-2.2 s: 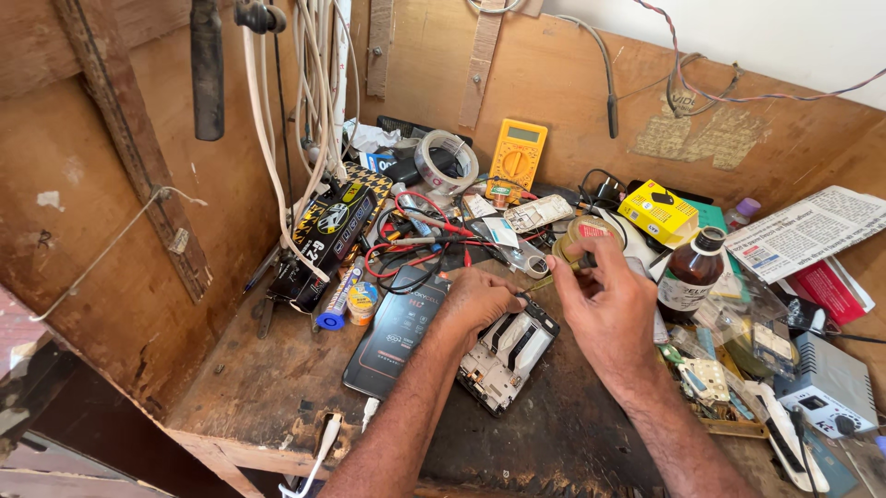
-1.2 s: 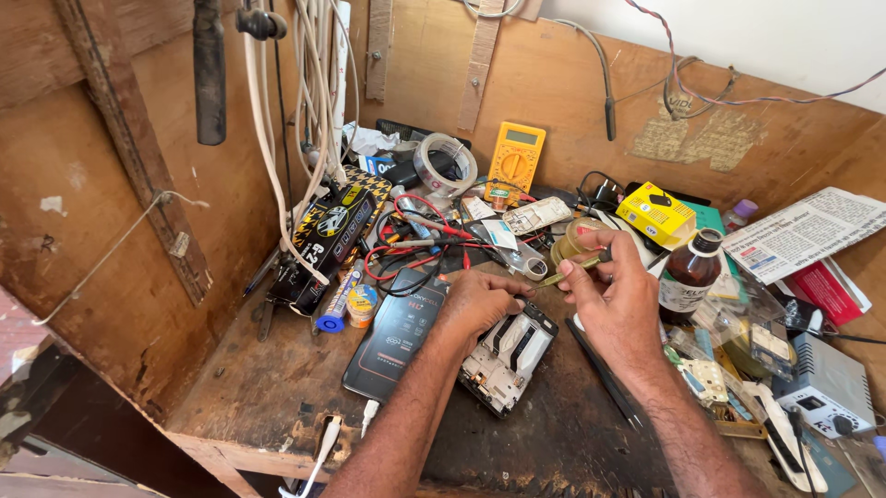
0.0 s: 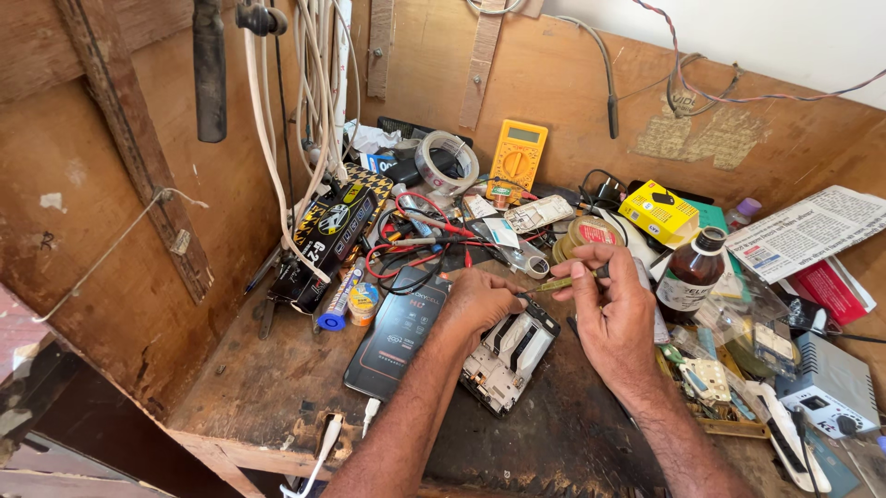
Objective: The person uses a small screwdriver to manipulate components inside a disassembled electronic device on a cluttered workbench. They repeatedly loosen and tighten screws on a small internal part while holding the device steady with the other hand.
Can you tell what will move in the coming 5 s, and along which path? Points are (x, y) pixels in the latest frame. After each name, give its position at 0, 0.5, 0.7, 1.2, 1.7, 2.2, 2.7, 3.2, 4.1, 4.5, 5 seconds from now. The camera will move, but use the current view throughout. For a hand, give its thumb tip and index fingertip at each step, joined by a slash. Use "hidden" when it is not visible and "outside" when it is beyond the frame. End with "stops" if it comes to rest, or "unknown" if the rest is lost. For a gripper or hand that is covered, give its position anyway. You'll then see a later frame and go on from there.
small yellow-green screwdriver: (562, 284) (560, 283) (560, 283) (558, 273) (556, 273) (559, 280) (555, 284) (555, 282) (558, 271) (552, 269) (561, 265)
right hand: (575, 267)/(577, 255) (574, 267)/(575, 254) (573, 267)/(574, 255) (545, 272)/(559, 261) (564, 264)/(567, 255) (570, 268)/(574, 249) (565, 271)/(570, 254) (564, 271)/(568, 254) (540, 269)/(559, 247) (539, 270)/(548, 244) (540, 257)/(566, 238)

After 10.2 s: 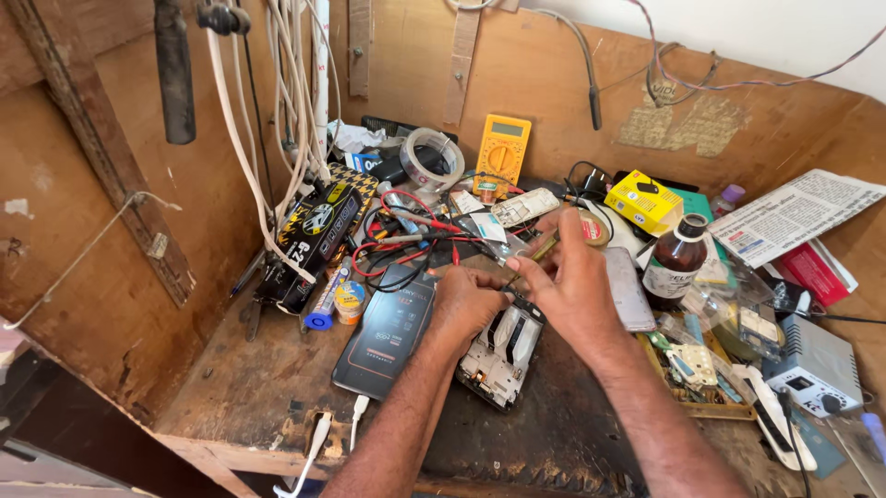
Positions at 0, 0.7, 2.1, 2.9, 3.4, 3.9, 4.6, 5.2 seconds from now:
small yellow-green screwdriver: (537, 255) (537, 252) (561, 262) (578, 273) (586, 276) (584, 277) (573, 285) (569, 286)
right hand: (516, 259)/(542, 232) (514, 253)/(540, 228) (544, 260)/(569, 225) (572, 267)/(594, 244) (582, 267)/(607, 245) (581, 270)/(608, 247) (573, 278)/(598, 255) (568, 281)/(591, 258)

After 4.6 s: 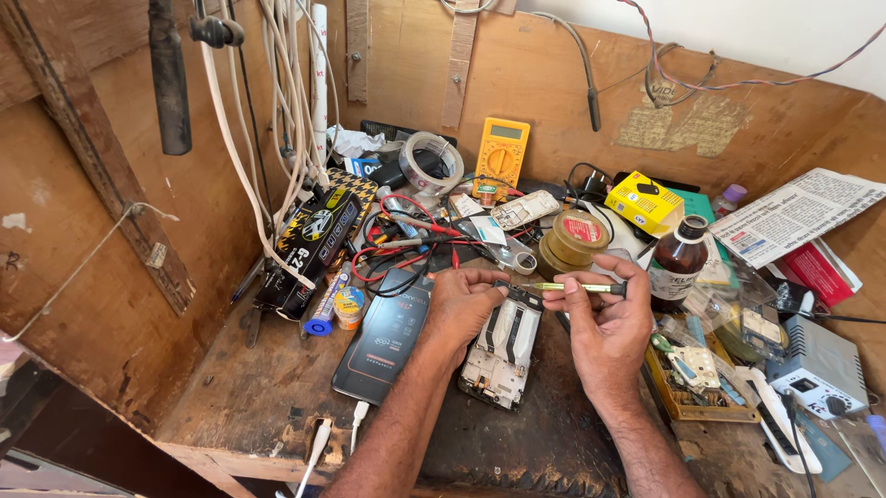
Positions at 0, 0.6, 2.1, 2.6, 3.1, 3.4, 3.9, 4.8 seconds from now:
small yellow-green screwdriver: (572, 288) (567, 289) (558, 293) (562, 294) (555, 292) (552, 290) (549, 290) (540, 259)
right hand: (571, 281)/(596, 258) (566, 284)/(589, 260) (553, 290)/(574, 268) (558, 292)/(580, 268) (557, 289)/(576, 268) (553, 289)/(573, 266) (551, 289)/(570, 267) (520, 263)/(543, 239)

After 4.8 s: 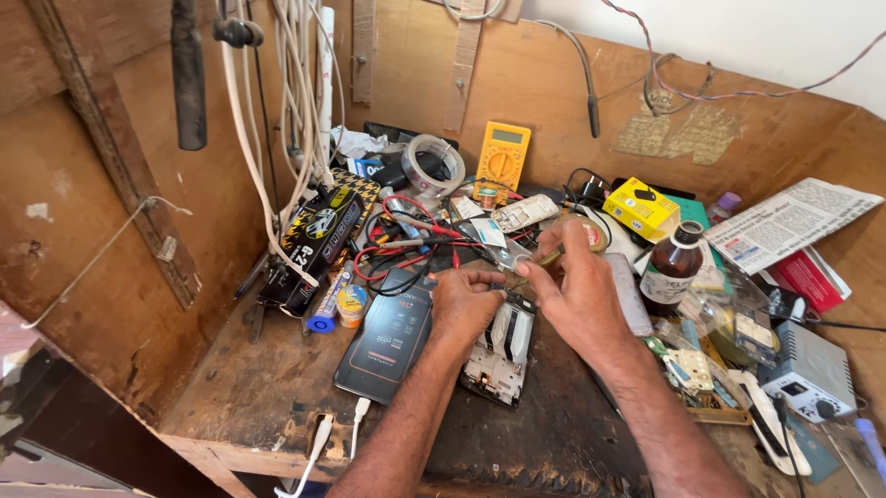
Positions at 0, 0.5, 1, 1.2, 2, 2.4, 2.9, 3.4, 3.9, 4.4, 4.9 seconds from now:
small yellow-green screwdriver: (543, 263) (540, 264) (546, 263) (546, 264) (547, 264) (541, 263) (542, 262) (540, 262) (539, 263) (577, 267) (641, 247)
disassembled phone frame: (498, 347) (497, 348) (501, 346) (500, 347) (501, 346) (500, 345) (503, 346) (505, 345) (506, 345) (512, 336) (514, 300)
left hand: (502, 297)/(499, 282) (506, 296)/(504, 281) (502, 297)/(498, 283) (503, 298)/(497, 282) (504, 296)/(500, 282) (502, 296)/(499, 281) (504, 296)/(498, 283) (505, 296)/(499, 284) (505, 294)/(499, 281) (519, 303)/(498, 264) (515, 260)/(516, 258)
right hand: (523, 266)/(546, 243) (528, 266)/(551, 248) (527, 269)/(536, 236) (520, 261)/(552, 239) (524, 264)/(559, 240) (519, 263)/(547, 244) (518, 265)/(546, 247) (523, 265)/(543, 244) (523, 267)/(542, 244) (555, 267)/(598, 238) (624, 240)/(632, 235)

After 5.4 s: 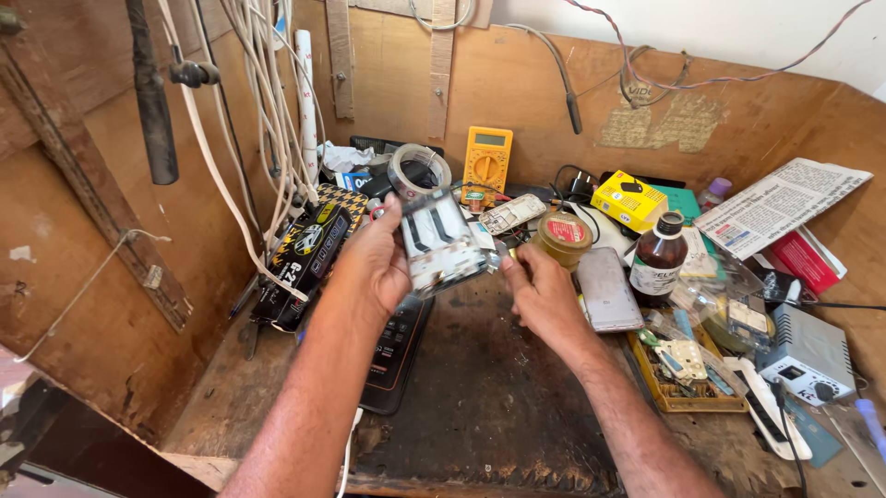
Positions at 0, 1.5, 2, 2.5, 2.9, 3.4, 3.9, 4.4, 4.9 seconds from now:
small yellow-green screwdriver: (514, 256) (543, 259) (526, 259) (519, 264) stops
disassembled phone frame: (443, 242) (488, 326) (504, 333) (502, 338) stops
left hand: (391, 195)/(410, 196) (480, 280)/(472, 263) (489, 283)/(493, 274) (487, 287)/(489, 277) (486, 287)/(488, 277) stops
right hand: (508, 265)/(511, 277) (527, 266)/(522, 278) (508, 262)/(502, 270) (502, 270)/(495, 276) stops

